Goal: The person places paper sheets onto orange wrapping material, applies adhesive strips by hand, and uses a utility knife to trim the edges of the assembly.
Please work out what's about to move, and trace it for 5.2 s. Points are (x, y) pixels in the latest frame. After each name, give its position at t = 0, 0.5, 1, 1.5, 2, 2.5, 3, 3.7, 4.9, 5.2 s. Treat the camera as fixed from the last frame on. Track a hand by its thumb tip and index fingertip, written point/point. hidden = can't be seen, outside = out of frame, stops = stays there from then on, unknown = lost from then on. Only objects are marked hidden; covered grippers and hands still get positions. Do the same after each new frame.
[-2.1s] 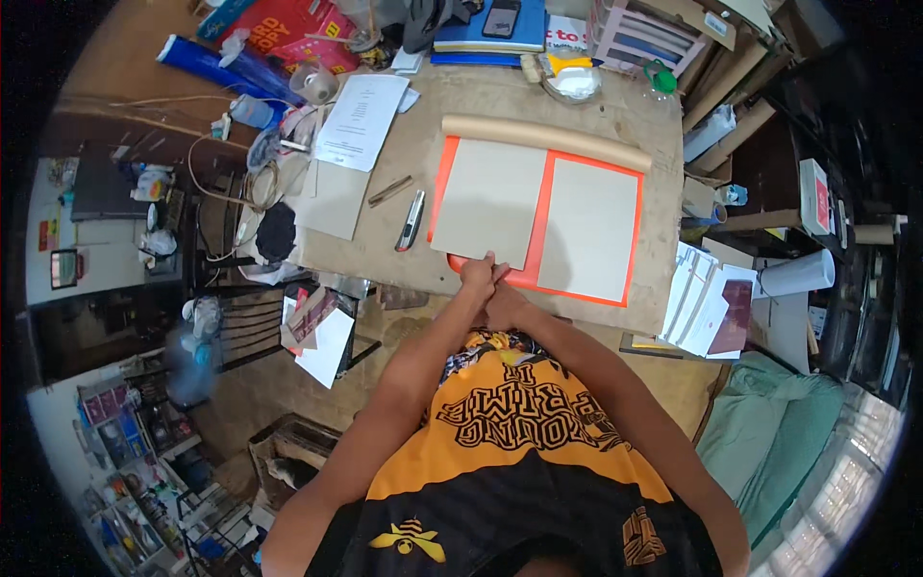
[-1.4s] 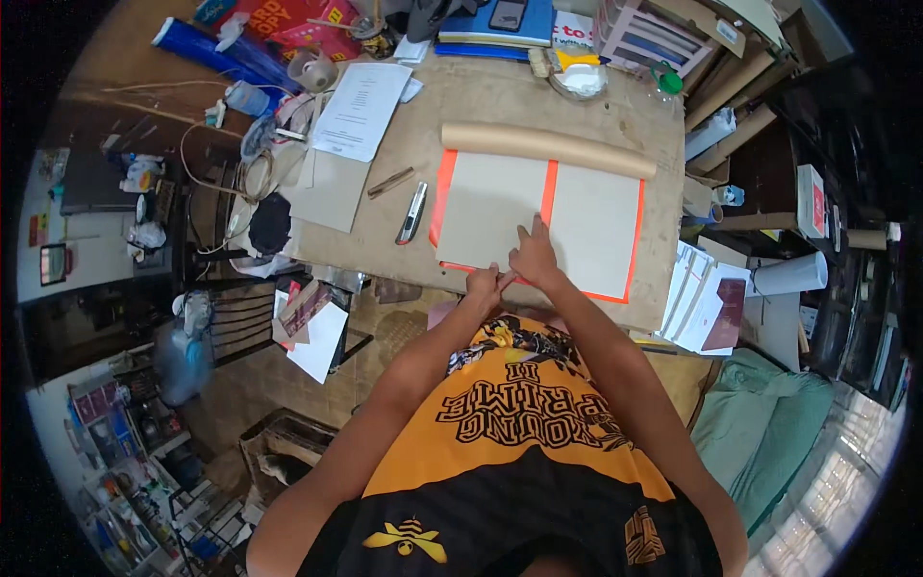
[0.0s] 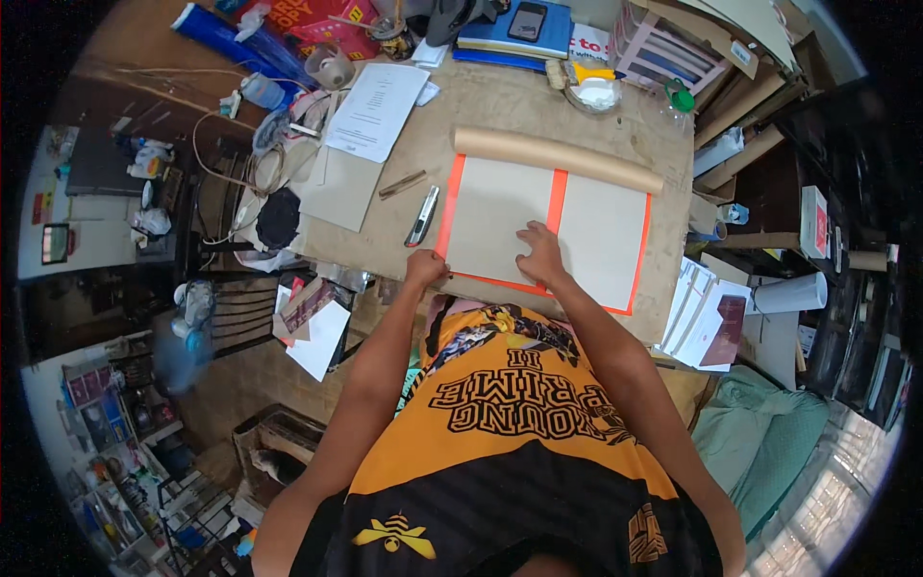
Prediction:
thin cardboard strip: (688, 312) (688, 312) (688, 312) (688, 312) (688, 312) (688, 312) (688, 312) (667, 296) (725, 285) (706, 280)
left hand: (446, 268)/(439, 267) (445, 261)/(441, 261) (438, 263)/(440, 264) (440, 263)/(441, 264) (443, 261)/(441, 263) (440, 262)/(437, 268) (495, 234)/(478, 242) (588, 332)/(579, 328) (688, 300)/(689, 292) (657, 298)/(657, 293)
right hand: (520, 256)/(519, 234) (519, 259)/(515, 238) (520, 263)/(515, 241) (522, 266)/(517, 242) (519, 267)/(516, 240) (514, 262)/(518, 242) (652, 332)/(657, 326) (655, 317)/(658, 321) (705, 294)/(702, 287) (682, 293)/(680, 286)

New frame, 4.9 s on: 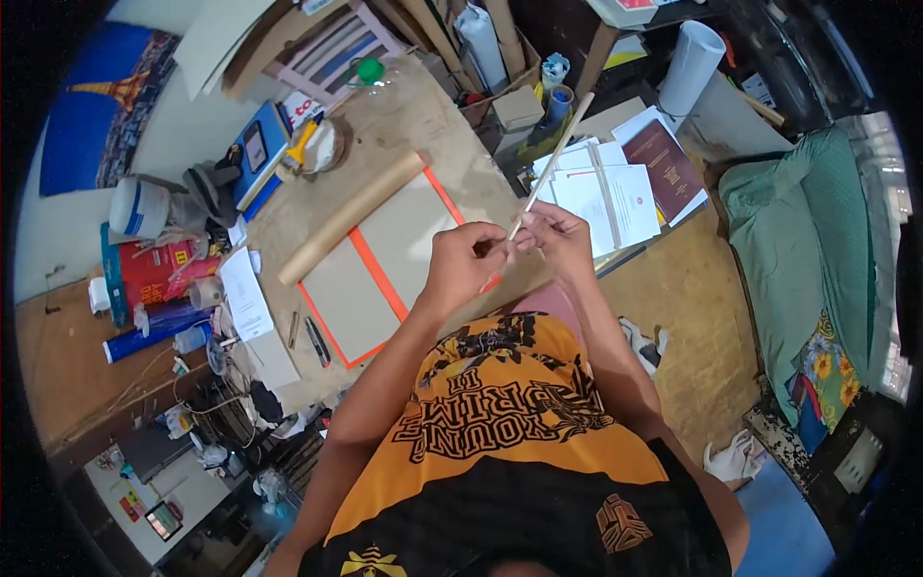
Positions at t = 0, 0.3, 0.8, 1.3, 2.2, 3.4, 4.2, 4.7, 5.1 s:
pair of thin cardboard strips: hidden hidden hidden hidden hidden (442, 183) (426, 228) (420, 252) (421, 283)
thin cardboard strip: (542, 180) (507, 204) (493, 232) (497, 240) (509, 215) (443, 185) (434, 223) (422, 250) (422, 283)
thin cardboard strip: (604, 195) (604, 195) (604, 195) (596, 190) (597, 203) (450, 183) (436, 225) (422, 250) (422, 283)
left hand: (505, 245)/(501, 236) (474, 274)/(473, 267) (461, 297)/(460, 294) (465, 312)/(464, 311) (481, 289)/(479, 289) (422, 282)/(416, 272) (408, 296)/(407, 288) (393, 293)/(388, 288) (401, 301)/(400, 298)
right hand: (529, 213)/(525, 207) (489, 247)/(487, 240) (546, 237)/(543, 231) (600, 218)/(608, 216) (599, 222)/(603, 223) (422, 251)/(426, 236) (439, 174)/(443, 161) (432, 226)/(454, 209) (451, 273)/(442, 261)

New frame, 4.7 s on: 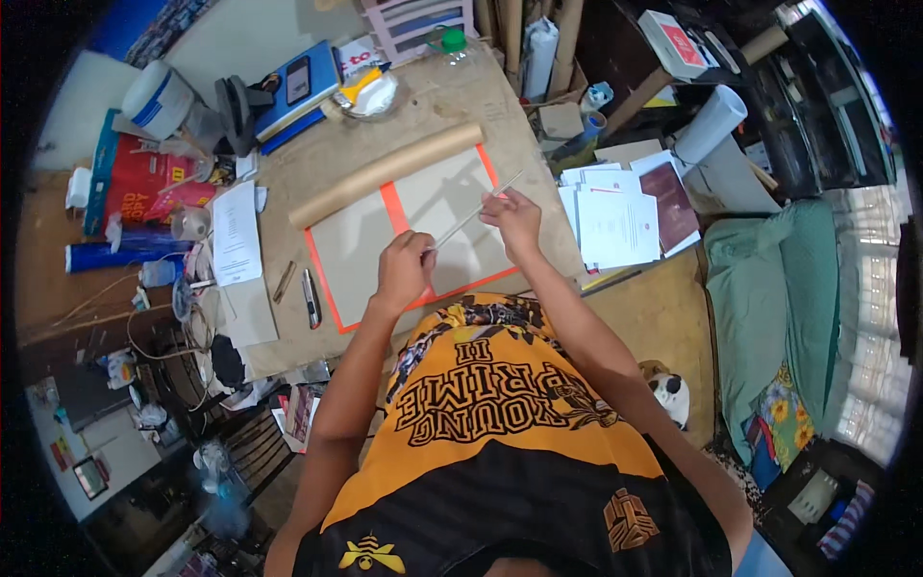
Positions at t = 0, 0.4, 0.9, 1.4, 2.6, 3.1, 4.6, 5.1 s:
pair of thin cardboard strips: (470, 216) (448, 254) (449, 259) (455, 256) (456, 255) (453, 203) (514, 183) (336, 172)
thin cardboard strip: (470, 216) (447, 255) (447, 261) (453, 257) (454, 257) (455, 204) (519, 181) (557, 209)
thin cardboard strip: (470, 216) (446, 256) (445, 262) (451, 258) (452, 258) (457, 204) (525, 180) (553, 209)
left hand: (432, 252)/(430, 244) (421, 270)/(419, 266) (425, 272)/(424, 268) (434, 276)/(441, 261) (432, 274)/(436, 264) (436, 236)/(437, 221) (502, 203)/(503, 199) (309, 218)/(306, 207)
right hand: (491, 194)/(506, 187) (480, 251)/(474, 238) (475, 251)/(473, 248) (474, 254)/(474, 248) (474, 252)/(475, 248) (520, 189)/(551, 177) (538, 168)/(532, 165) (570, 185)/(568, 186)

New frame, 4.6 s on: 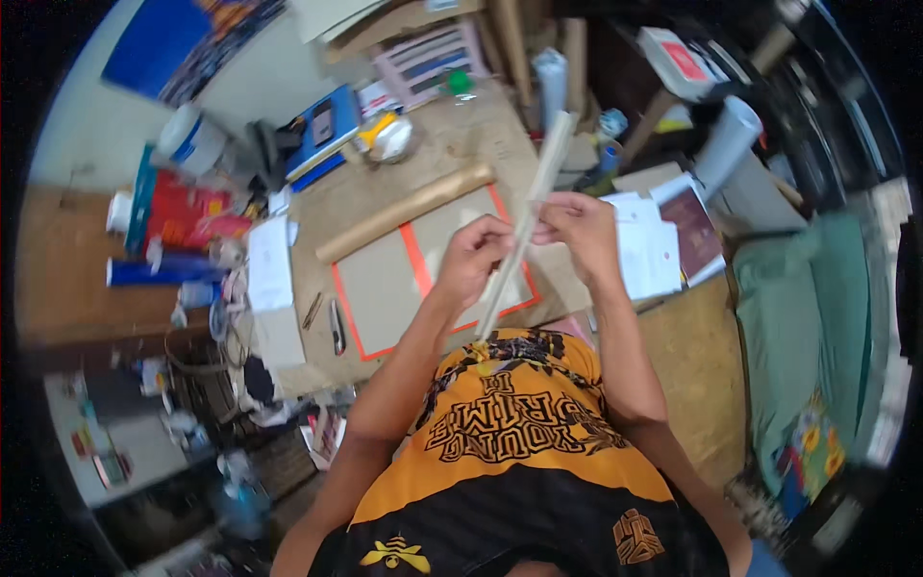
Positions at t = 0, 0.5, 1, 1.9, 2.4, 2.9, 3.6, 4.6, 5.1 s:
grey cardboard panel: (381, 288) (381, 288) (381, 288) (381, 288) (381, 288) (381, 288) (405, 289) (421, 300) (421, 300)
grey cardboard panel: (461, 245) (461, 245) (461, 245) (461, 245) (461, 245) (461, 245) (500, 254) (526, 266) (526, 266)
orange wrapping sheet: (423, 273) (423, 273) (423, 273) (423, 273) (423, 273) (423, 273) (447, 271) (468, 283) (472, 286)
brown-backed paper roll: (404, 211) (404, 211) (404, 211) (404, 211) (404, 211) (404, 211) (404, 211) (407, 191) (408, 194)
pair of thin cardboard strips: (528, 219) (378, 204) (355, 202) stops
thin cardboard strip: (528, 219) (595, 242) (526, 264) (472, 281) (465, 291) (473, 287) stops
thin cardboard strip: (528, 219) (573, 244) (506, 255) (561, 244) stops
left hand: (512, 240)/(514, 236) (339, 250)/(336, 240) (477, 266)/(477, 260) (450, 275)/(444, 267) (453, 297)/(442, 260) (457, 299)/(441, 254) (458, 299)/(441, 257) (480, 337)/(471, 309) (477, 341)/(471, 338)
right hand: (545, 207)/(540, 203) (582, 220)/(581, 221) (504, 234)/(511, 236) (531, 235)/(524, 206) (490, 266)/(468, 228) (490, 264)/(467, 222) (490, 241)/(469, 199) (507, 209)/(499, 184) (521, 185)/(508, 180)

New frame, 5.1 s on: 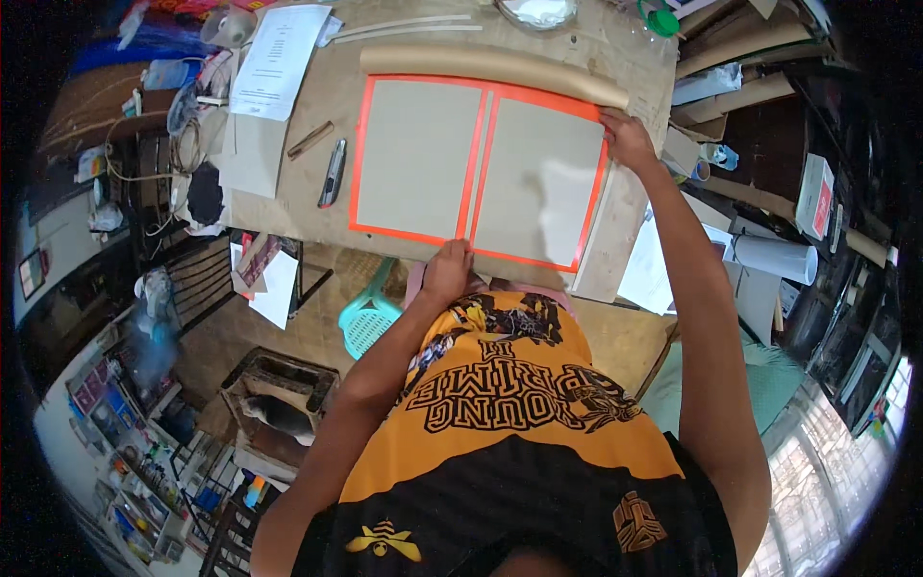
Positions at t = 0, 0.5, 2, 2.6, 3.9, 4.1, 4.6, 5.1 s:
brown-backed paper roll: (498, 68) (494, 65) (489, 63) (491, 64) (543, 55) (559, 57) (558, 53) (567, 48)
utility knife: (332, 173) (332, 173) (332, 173) (332, 173) (338, 170) (355, 146) (479, 81) (611, 106)
left hand: (472, 256)/(467, 248) (468, 252)/(464, 247) (469, 251)/(462, 245) (471, 247)/(461, 243) (344, 195)/(335, 176) (370, 171)/(367, 154) (489, 99)/(466, 102) (620, 112)/(614, 99)
right hand: (609, 134)/(600, 118) (604, 126)/(598, 119) (600, 128)/(599, 122) (600, 127)/(599, 118) (665, 137)/(651, 109) (674, 141)/(663, 112) (662, 140)/(659, 114) (660, 134)/(656, 108)

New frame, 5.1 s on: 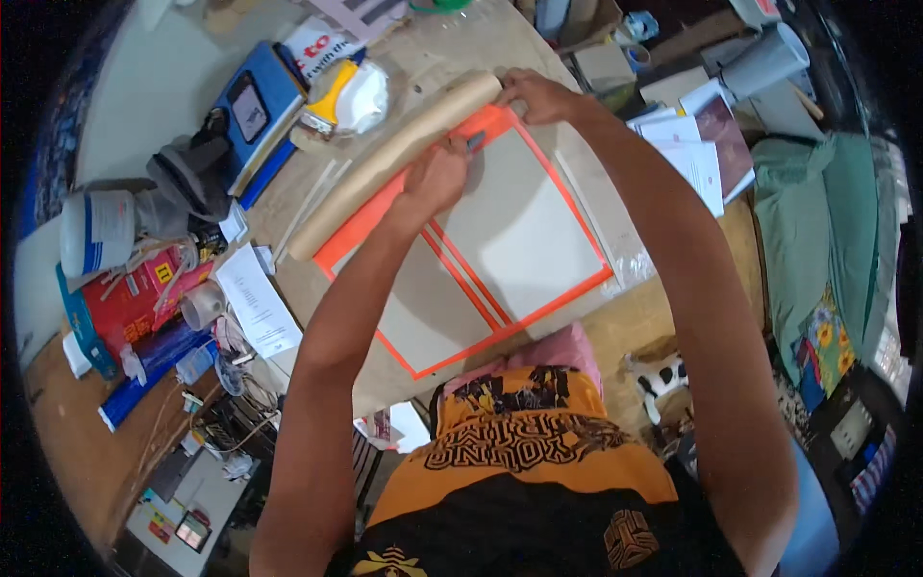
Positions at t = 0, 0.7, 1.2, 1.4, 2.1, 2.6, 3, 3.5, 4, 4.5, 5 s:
grey cardboard panel: (418, 300) (418, 300) (418, 300) (418, 300) (418, 300) (418, 300) (418, 300) (418, 300) (418, 300) (415, 278) (412, 262)
grey cardboard panel: (519, 224) (519, 224) (519, 224) (519, 224) (519, 224) (519, 224) (519, 224) (519, 224) (519, 224) (522, 207) (509, 200)
orange wrapping sheet: (467, 267) (467, 267) (467, 267) (467, 267) (467, 267) (467, 267) (467, 267) (467, 267) (467, 267) (468, 244) (460, 231)
utility knife: (470, 144) (482, 134) (484, 136) (486, 135) (434, 176) (387, 211) (352, 244) (302, 293) (320, 296) (316, 306) (316, 306)
thin cardboard strip: (467, 273) (467, 273) (467, 273) (467, 273) (467, 273) (467, 273) (467, 273) (467, 273) (467, 273) (466, 247) (458, 236)
left hand: (465, 155)/(455, 148) (470, 149)/(462, 142) (477, 149)/(466, 145) (474, 149)/(467, 145) (418, 196)/(420, 184) (375, 226)/(381, 208) (344, 263)/(341, 252) (301, 308)/(296, 296) (341, 316)/(315, 307) (389, 320)/(381, 330) (382, 306)/(381, 308)
right hand: (524, 116)/(499, 103) (521, 117)/(495, 103) (521, 118)/(497, 105) (521, 118)/(501, 104) (527, 118)/(506, 102) (538, 113)/(514, 99) (548, 113)/(522, 95) (551, 115)/(524, 96) (536, 115)/(522, 86) (550, 207)/(565, 175) (550, 185)/(563, 177)

